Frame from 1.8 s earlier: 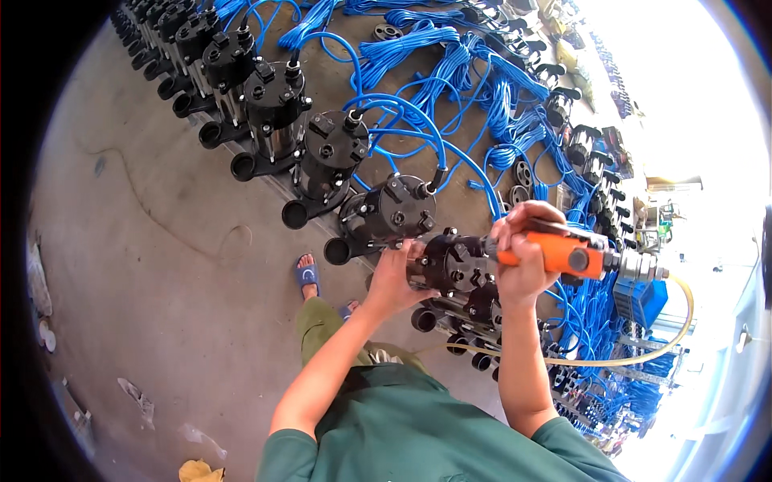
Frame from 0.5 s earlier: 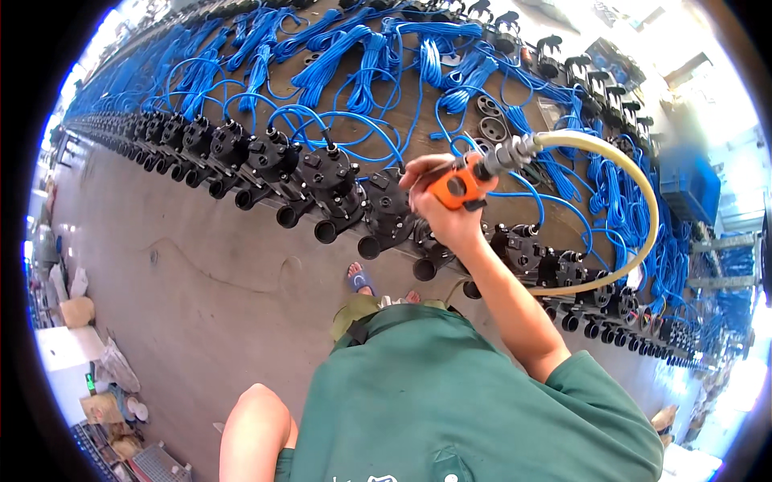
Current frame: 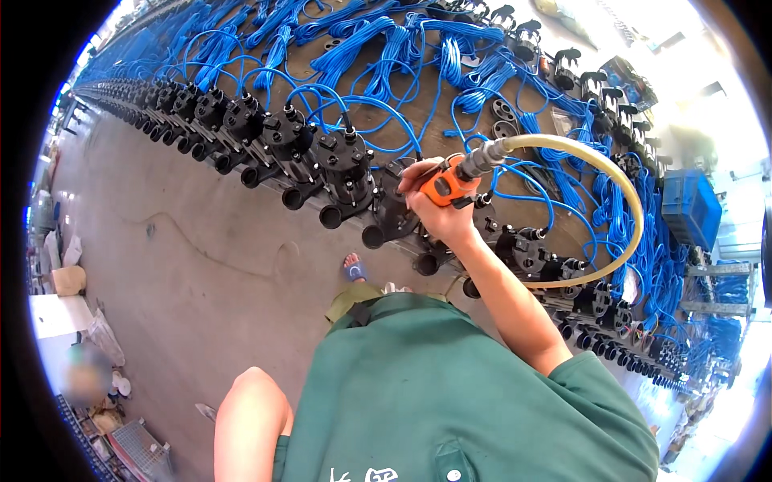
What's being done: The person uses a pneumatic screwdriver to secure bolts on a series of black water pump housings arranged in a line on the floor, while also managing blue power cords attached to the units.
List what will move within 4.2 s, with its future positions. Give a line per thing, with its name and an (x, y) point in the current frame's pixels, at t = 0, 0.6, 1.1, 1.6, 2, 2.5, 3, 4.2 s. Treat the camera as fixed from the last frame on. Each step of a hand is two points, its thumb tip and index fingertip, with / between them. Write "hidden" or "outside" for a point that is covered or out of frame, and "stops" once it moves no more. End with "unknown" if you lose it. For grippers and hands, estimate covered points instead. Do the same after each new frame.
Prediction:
orange pneumatic screwdriver with air hose: (449, 184) (545, 214) (501, 220) (527, 230) (599, 269) (579, 235) (559, 217) (548, 217)
left hand: outside (423, 259)/(420, 247) (423, 245)/(423, 238) (412, 230)/(412, 224) (442, 175)/(449, 177) (455, 226)/(460, 236) (454, 227)/(458, 233) (458, 238)/(461, 248)
right hand: (412, 194)/(405, 177) (498, 208)/(500, 177) (461, 219)/(460, 191) (483, 220)/(484, 191) (568, 245)/(585, 232) (553, 219)/(568, 221) (535, 203)/(553, 200) (526, 202)/(546, 198)

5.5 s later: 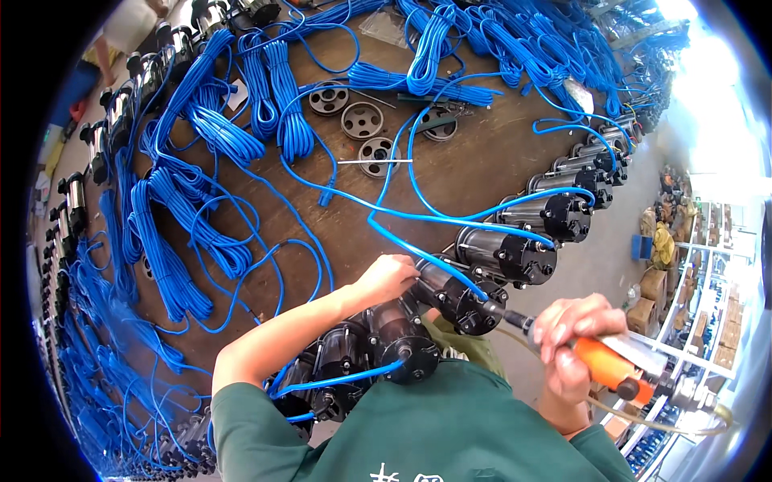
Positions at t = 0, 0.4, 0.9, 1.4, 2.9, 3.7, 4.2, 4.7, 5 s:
orange pneumatic screwdriver with air hose: (609, 365) (518, 338) (510, 328) (660, 305) (603, 314) (584, 311) (571, 329) (518, 339) (582, 254)
left hand: (412, 285)/(418, 275) (406, 283)/(420, 272) (401, 278)/(398, 274) outside (457, 270)/(460, 264) (459, 268)/(463, 266) (473, 288)/(444, 303) (471, 276)/(416, 287) (466, 283)/(412, 291)
right hand: (554, 344)/(576, 321) (471, 320)/(470, 306) (468, 319)/(461, 301) (625, 312)/(637, 288) (573, 316)/(566, 304) (552, 318)/(544, 302) (536, 344)/(520, 333) (485, 361)/(468, 352) (532, 287)/(526, 262)

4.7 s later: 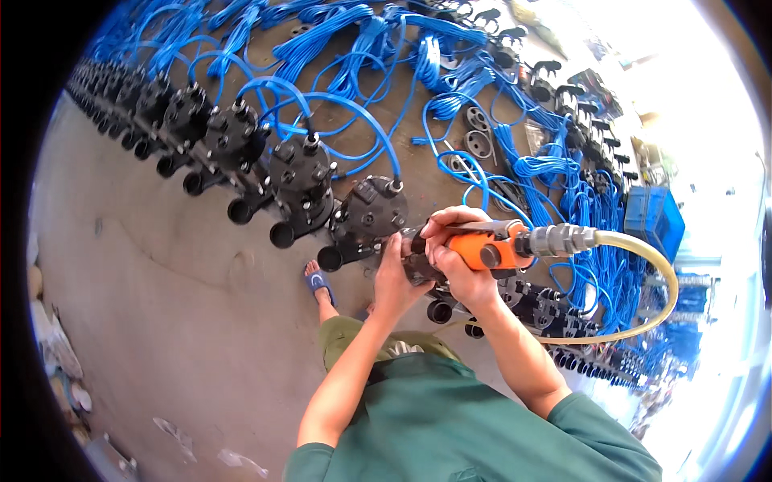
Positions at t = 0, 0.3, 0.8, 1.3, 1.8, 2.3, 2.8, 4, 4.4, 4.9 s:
orange pneumatic screwdriver with air hose: (486, 249) (566, 242) (530, 244) (531, 280) (582, 247) (502, 195) (564, 304) (636, 328) (633, 300) (587, 273)
left hand: (427, 281)/(394, 235) (420, 279)/(393, 229) (427, 275)/(407, 248) (420, 281)/(397, 232) (430, 280)/(415, 225) (419, 299)/(410, 274) (432, 291)/(431, 285) (480, 348)/(474, 313) (496, 310)/(487, 250) (491, 304)/(482, 254)
right hand: (440, 250)/(444, 220) (523, 225)/(533, 203) (498, 232)/(507, 208) (490, 269)/(499, 244) (525, 228)/(540, 196) (455, 192)/(465, 170) (524, 295)/(530, 267) (603, 315)/(616, 296) (581, 287)/(603, 261) (550, 260)/(561, 219)

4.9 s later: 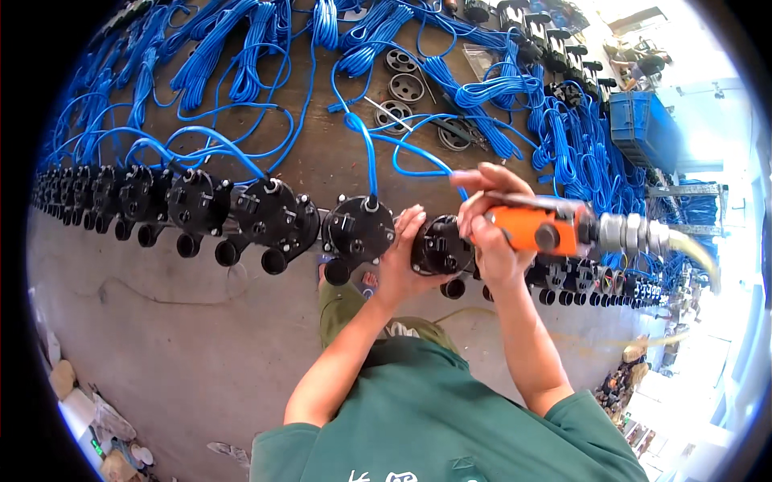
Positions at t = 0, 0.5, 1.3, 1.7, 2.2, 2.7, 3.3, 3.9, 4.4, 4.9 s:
orange pneumatic screwdriver with air hose: (534, 229) (550, 297) (482, 260) (471, 262) (529, 303) (594, 290) (584, 223) (547, 232) (547, 228) (535, 236)
left hand: (450, 269)/(420, 217) (392, 261)/(389, 253) (389, 260)/(389, 253) (388, 263)/(388, 257) (386, 276)/(380, 274) (404, 214)/(417, 212) (411, 233)/(417, 241) (413, 234)/(416, 241) (416, 238)/(421, 243) (384, 215)/(385, 212)
right hand: (476, 222)/(482, 162) (496, 290)/(507, 230) (430, 264)/(425, 238) (422, 273)/(418, 243) (479, 281)/(481, 248) (551, 274)/(570, 253) (543, 216)/(560, 205) (508, 217)/(520, 206) (513, 215)/(530, 204) (498, 213)/(515, 189)

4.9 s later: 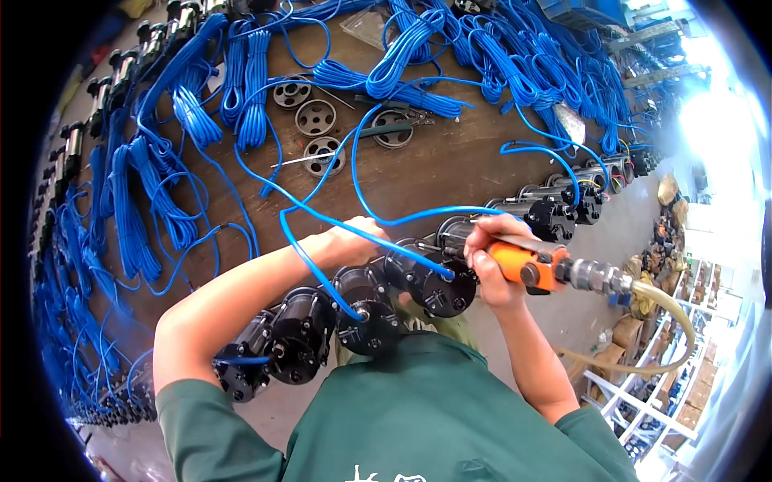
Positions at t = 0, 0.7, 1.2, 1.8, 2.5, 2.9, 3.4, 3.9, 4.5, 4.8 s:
orange pneumatic screwdriver with air hose: (525, 263) (489, 321) (541, 320) (567, 317) (509, 336) (475, 322) (476, 283) (588, 314) (570, 299) (559, 303)
left hand: (375, 257)/(375, 251) outside outside (271, 294)/(256, 296) (384, 271)/(392, 266) (390, 270)/(387, 264) (276, 289)/(262, 288) (436, 263)/(442, 258) (437, 256)/(441, 250) (439, 262)/(441, 258)
right hand: (477, 255)/(483, 215) (445, 338)/(433, 336) (493, 332)/(471, 304) (517, 313)/(527, 281) (456, 313)/(463, 282) (428, 298)/(428, 277) (424, 283)/(416, 252) (556, 313)/(548, 281) (537, 298)/(531, 265) (522, 306)/(519, 278)

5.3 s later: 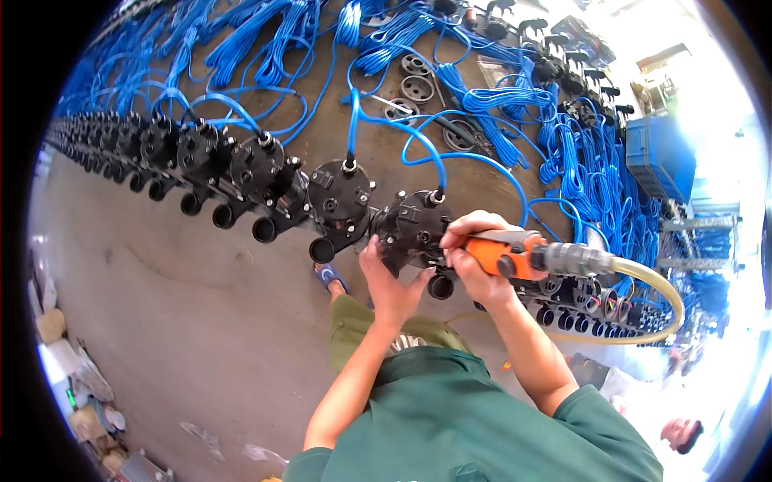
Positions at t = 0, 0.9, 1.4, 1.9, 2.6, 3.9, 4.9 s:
orange pneumatic screwdriver with air hose: (504, 255) (531, 189) (465, 237) (460, 226) (478, 167) (597, 342) (600, 328)
black water pump with blue cord: (414, 229) (414, 229) (414, 229) (414, 229) (414, 229) (414, 168) (398, 211)
left hand: (426, 271)/(376, 237) (430, 260)/(400, 199) (431, 258)/(414, 208) (433, 261)/(415, 205) (432, 260)/(409, 204) (425, 189)/(386, 152) (413, 238)/(389, 223)
right hand: (453, 252)/(453, 223) (481, 185)/(490, 152) (414, 235)/(416, 203) (409, 225)/(413, 190) (430, 168)/(436, 124) (563, 325)/(582, 297) (573, 320)/(583, 290)

